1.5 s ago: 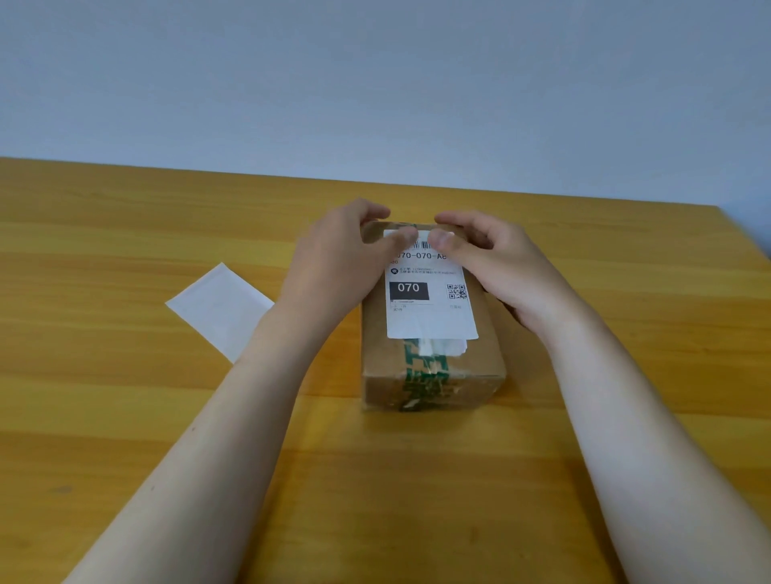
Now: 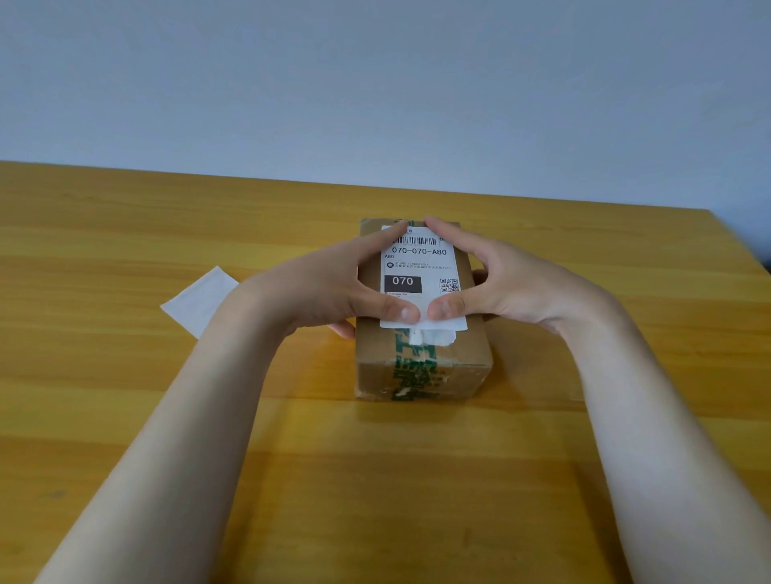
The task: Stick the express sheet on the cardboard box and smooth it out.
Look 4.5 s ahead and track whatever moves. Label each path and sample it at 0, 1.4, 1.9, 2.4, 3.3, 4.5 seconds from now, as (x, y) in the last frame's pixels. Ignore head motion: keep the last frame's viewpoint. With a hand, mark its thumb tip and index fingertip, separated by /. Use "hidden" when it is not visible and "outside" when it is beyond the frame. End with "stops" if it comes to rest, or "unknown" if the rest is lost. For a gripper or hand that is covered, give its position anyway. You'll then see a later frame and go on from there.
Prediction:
brown cardboard box with white shipping label: (422, 306) (418, 316) (416, 331) (418, 337) (410, 308) (410, 314)
left hand: (421, 317)/(410, 225) (428, 287)/(384, 220) (411, 259)/(368, 240) (377, 233)/(373, 245) (412, 302)/(376, 208) (389, 344)/(393, 251)
right hand: (428, 318)/(416, 219) (412, 269)/(436, 226) (411, 250)/(437, 240) (438, 232)/(438, 249) (415, 303)/(425, 212) (433, 348)/(432, 240)

